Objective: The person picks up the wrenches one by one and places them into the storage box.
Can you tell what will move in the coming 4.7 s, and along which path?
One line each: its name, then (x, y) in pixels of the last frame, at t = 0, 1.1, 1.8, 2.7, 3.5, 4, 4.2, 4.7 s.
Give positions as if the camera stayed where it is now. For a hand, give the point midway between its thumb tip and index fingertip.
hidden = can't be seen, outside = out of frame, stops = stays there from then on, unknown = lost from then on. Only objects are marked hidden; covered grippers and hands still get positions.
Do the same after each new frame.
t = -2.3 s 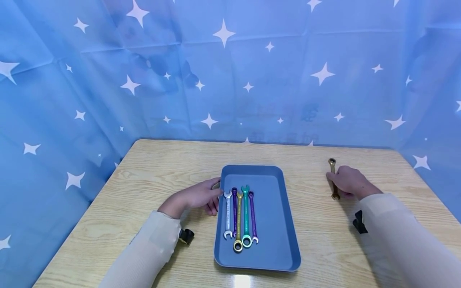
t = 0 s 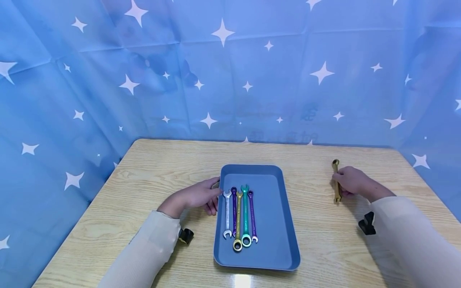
gold combination wrench: (336, 181) (314, 179) (306, 182) (291, 190) (275, 197) (266, 203) (265, 205) (262, 204)
right hand: (341, 181) (320, 178) (313, 182) (298, 190) (283, 198) (274, 205) (273, 208) (270, 207)

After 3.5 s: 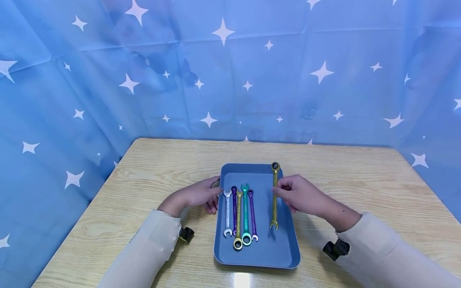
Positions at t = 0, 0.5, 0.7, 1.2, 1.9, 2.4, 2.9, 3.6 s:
gold combination wrench: (275, 196) (267, 202) (265, 203) (263, 202) (260, 205) (259, 208) (259, 210) hidden
right hand: (283, 197) (274, 204) (273, 206) (270, 206) (267, 209) (265, 210) (264, 212) unknown

